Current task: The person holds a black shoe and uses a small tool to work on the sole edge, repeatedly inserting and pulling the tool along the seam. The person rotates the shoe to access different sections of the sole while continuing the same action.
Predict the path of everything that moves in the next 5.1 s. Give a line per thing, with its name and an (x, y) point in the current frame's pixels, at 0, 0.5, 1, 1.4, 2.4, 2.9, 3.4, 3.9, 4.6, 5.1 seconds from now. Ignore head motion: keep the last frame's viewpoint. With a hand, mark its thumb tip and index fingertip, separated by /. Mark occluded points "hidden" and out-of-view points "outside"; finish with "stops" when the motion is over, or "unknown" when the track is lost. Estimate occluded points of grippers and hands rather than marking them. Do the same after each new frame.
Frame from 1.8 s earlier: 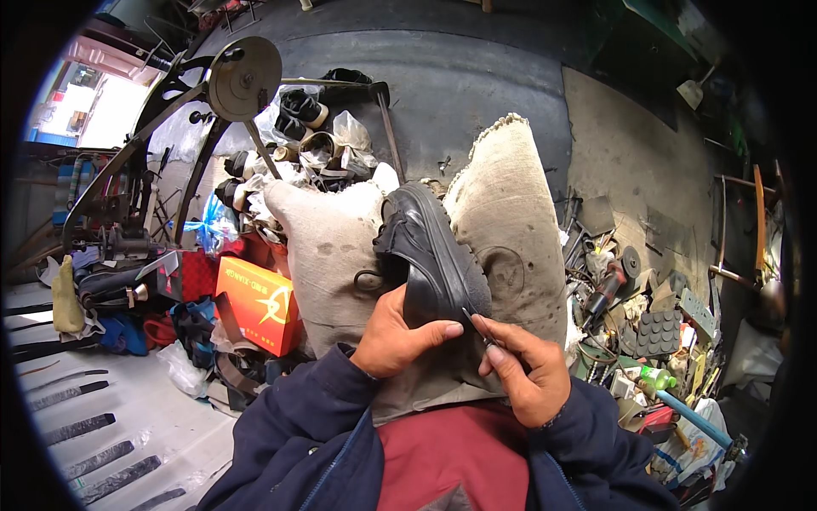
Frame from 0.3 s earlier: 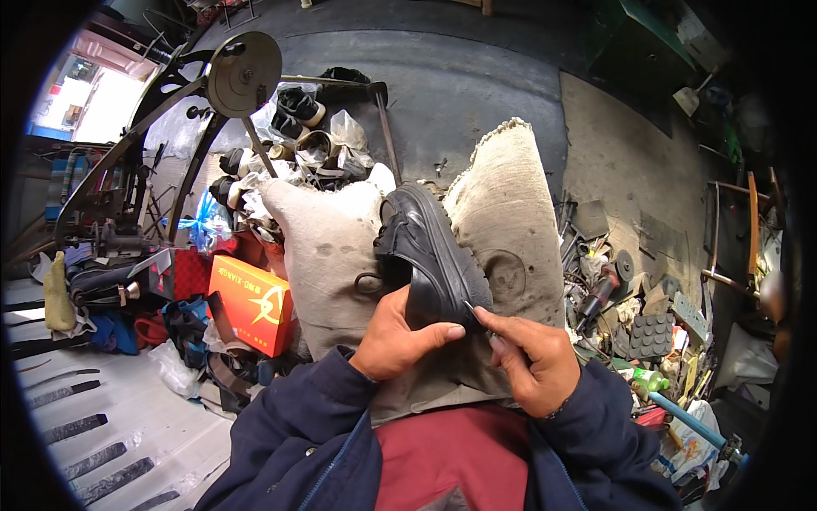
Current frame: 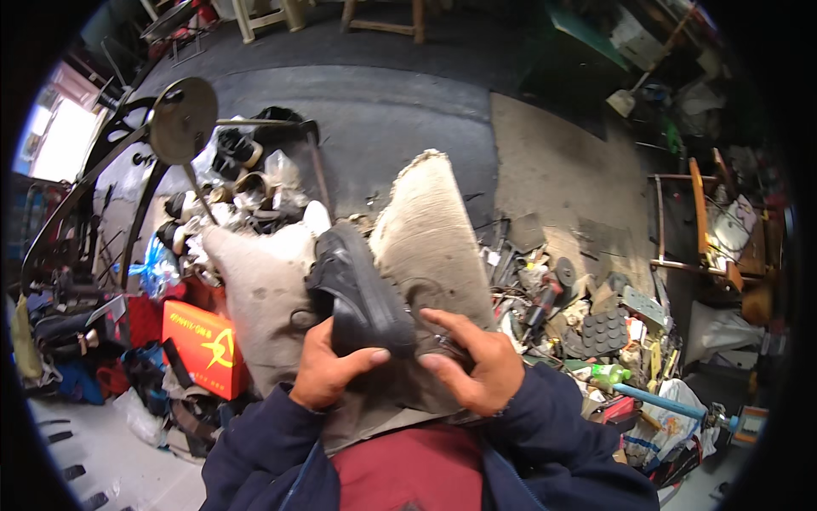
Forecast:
small stitching awl: (440, 340) (550, 282) (541, 279) (421, 346) (404, 337) (388, 341) (385, 336) (404, 336) (404, 335) (412, 329)
left hand: (384, 355)/(381, 325) (373, 335)/(370, 308) (382, 337)/(372, 308) (379, 334)/(374, 308) (372, 343)/(365, 306) (369, 349)/(370, 321) (369, 345)/(370, 315) (377, 343)/(374, 316) (377, 348)/(375, 316) (359, 342)/(373, 320)
right hand: (426, 362)/(426, 327) (539, 281)/(542, 292) (535, 299)/(536, 277) (440, 365)/(421, 335) (428, 358)/(402, 339) (406, 357)/(388, 343) (399, 351)/(392, 337) (425, 353)/(400, 330) (402, 346)/(396, 333) (410, 343)/(411, 327)

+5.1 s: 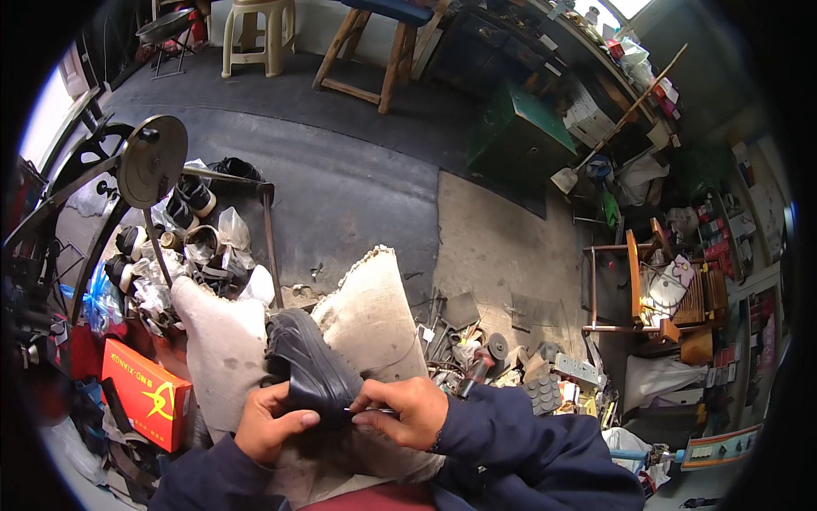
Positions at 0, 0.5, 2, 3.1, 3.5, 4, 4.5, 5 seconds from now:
black leather shoe: (311, 368) (330, 373) (329, 365) (328, 367) (327, 372) (331, 373) (320, 372) (320, 371)
small stitching awl: (363, 410) (390, 411) (414, 375) (385, 389) (441, 387) (457, 416) (386, 382) (376, 399)
thin black thread: hidden hidden hidden hidden (404, 380) (412, 404) (281, 401) (221, 373)
left hand: (315, 420)/(325, 400) (319, 408)/(331, 406) (354, 382)/(362, 375) (326, 401)/(331, 406) (323, 392)/(329, 396) (327, 376)/(344, 379) (269, 401)/(256, 403) (118, 324)/(140, 346)
right hand: (361, 423)/(362, 409) (393, 419)/(385, 409) (395, 387)/(391, 378) (363, 411)/(400, 377) (414, 399)/(433, 385) (457, 426)/(446, 430) (339, 416)/(382, 387) (335, 414)/(371, 394)

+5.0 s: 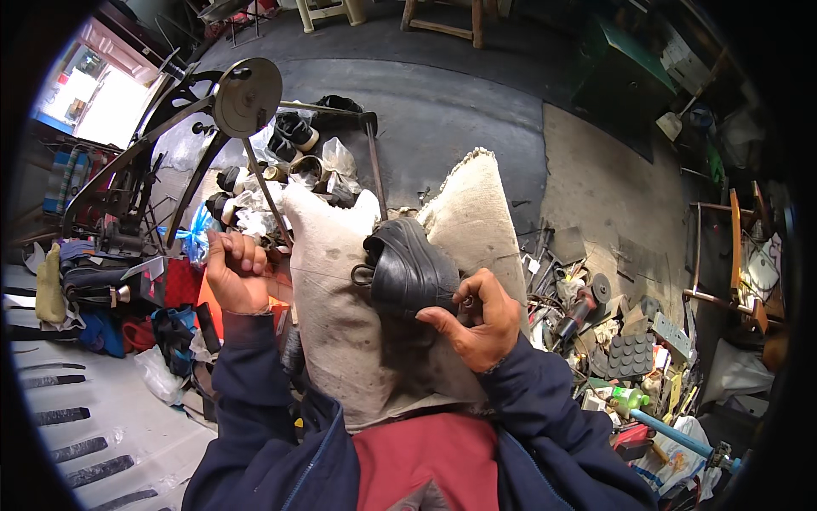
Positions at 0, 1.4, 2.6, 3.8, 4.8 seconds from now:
small stitching awl: (467, 304) (641, 306) hidden (507, 302) (474, 324)
thin black thread: (313, 273) (510, 299) (485, 309) (445, 290) (317, 274)
left hand: (212, 228)/(231, 247) (413, 289)/(410, 287) (422, 289)/(415, 285) (421, 289)/(412, 273) (211, 226)/(239, 232)
right hand: (422, 316)/(463, 297) (663, 292)/(647, 287) (557, 330)/(541, 318) (506, 293)/(487, 328) (422, 326)/(468, 329)

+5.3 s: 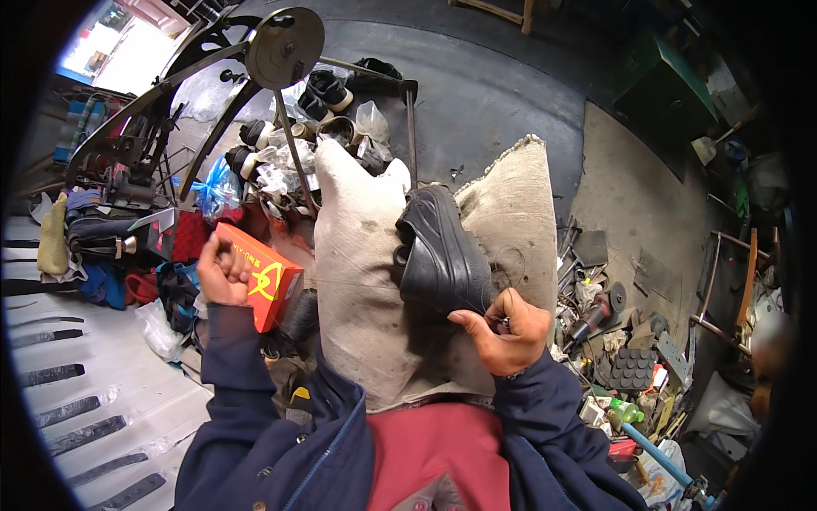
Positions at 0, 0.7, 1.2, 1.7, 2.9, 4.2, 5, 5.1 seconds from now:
black leather shoe: (443, 255) (456, 250) (463, 248) (460, 250) (447, 252) (450, 245) (444, 245) (444, 251)
small stitching awl: (502, 322) (511, 314) (521, 314) (521, 310) (595, 265) (502, 282) (590, 340) (594, 331)
thin black thread: (345, 284) (383, 250) hidden hidden hidden hidden hidden hidden
left hand: (207, 231)/(222, 236) (380, 291)/(353, 254) (446, 310)/(429, 271) (439, 313)/(430, 278) (450, 277)/(456, 245) (457, 278)/(462, 248) (443, 281)/(445, 261) (447, 286)/(448, 264)
right hand: (456, 314)/(497, 324) (466, 309)/(503, 318) (493, 298)/(506, 307) (495, 299)/(506, 307) (583, 267)/(590, 246) (504, 294)/(496, 266) (606, 336)/(604, 337) (606, 325)/(604, 326)

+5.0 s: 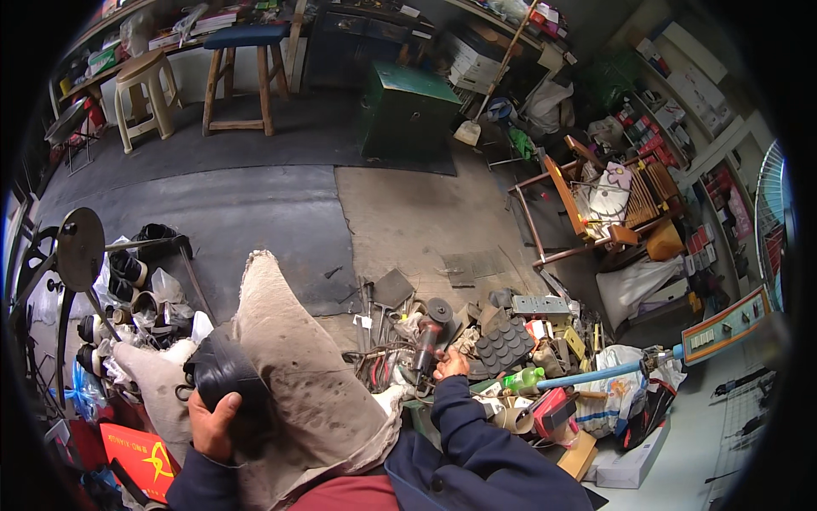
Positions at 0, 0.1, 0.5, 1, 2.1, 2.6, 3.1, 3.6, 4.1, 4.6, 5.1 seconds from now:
black leather shoe: (227, 373) (229, 377) (228, 383) (240, 395) (235, 385) (233, 385) (238, 383) (237, 382) (234, 383) (237, 384) (230, 378)
small stitching awl: (440, 358) (435, 350) (298, 354) (277, 384) (291, 408) (272, 402) (271, 403) (266, 388) (259, 392) (261, 393) (270, 389)
left hand: (240, 399)/(237, 383) (245, 401)/(239, 385) (251, 418)/(247, 396) (240, 410)/(241, 377) (246, 396)/(238, 370) (244, 393)/(239, 375) (247, 397)/(241, 373) (247, 401)/(239, 368) (246, 408)/(246, 382) (249, 410)/(248, 387) (213, 403)/(240, 386)
right hand: (451, 345)/(451, 347) (441, 339)/(441, 340) (293, 375)/(295, 342) (273, 400)/(278, 380) (308, 422)/(281, 397) (298, 416)/(265, 393) (293, 416)/(262, 391) (291, 393)/(261, 387) (270, 398)/(255, 392) (263, 404)/(260, 394) (269, 403)/(264, 389)

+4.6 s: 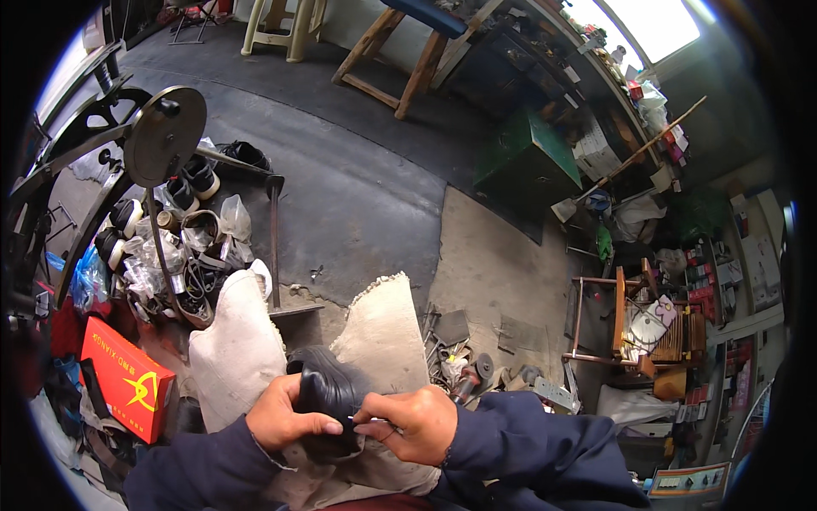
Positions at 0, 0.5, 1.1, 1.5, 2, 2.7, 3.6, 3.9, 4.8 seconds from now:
black leather shoe: (331, 396) (337, 395) (338, 392) (358, 404) (350, 396) (350, 398) (350, 396) (349, 401) (339, 400)
small stitching awl: (366, 420) (375, 418) (405, 427) (409, 424) (406, 419) (411, 422) (411, 403) (443, 410) (403, 398)
thin black thread: hidden hidden hidden hidden hidden hidden (382, 403) (408, 403) (308, 420)
left hand: (338, 429)/(341, 402) (315, 421)/(337, 401) (299, 408)/(306, 401) (267, 429)/(258, 431) (341, 401)/(353, 403) (333, 413)/(345, 405) (345, 421)/(354, 407) (337, 417)/(352, 400) (294, 422)/(274, 420)
right hand: (364, 431)/(365, 422) (368, 430)/(370, 416) (397, 433)/(397, 422) (397, 430)/(395, 418) (394, 425)/(391, 411) (397, 429)/(402, 415) (386, 422)/(431, 402) (422, 421)/(443, 410) (350, 424)/(398, 399)

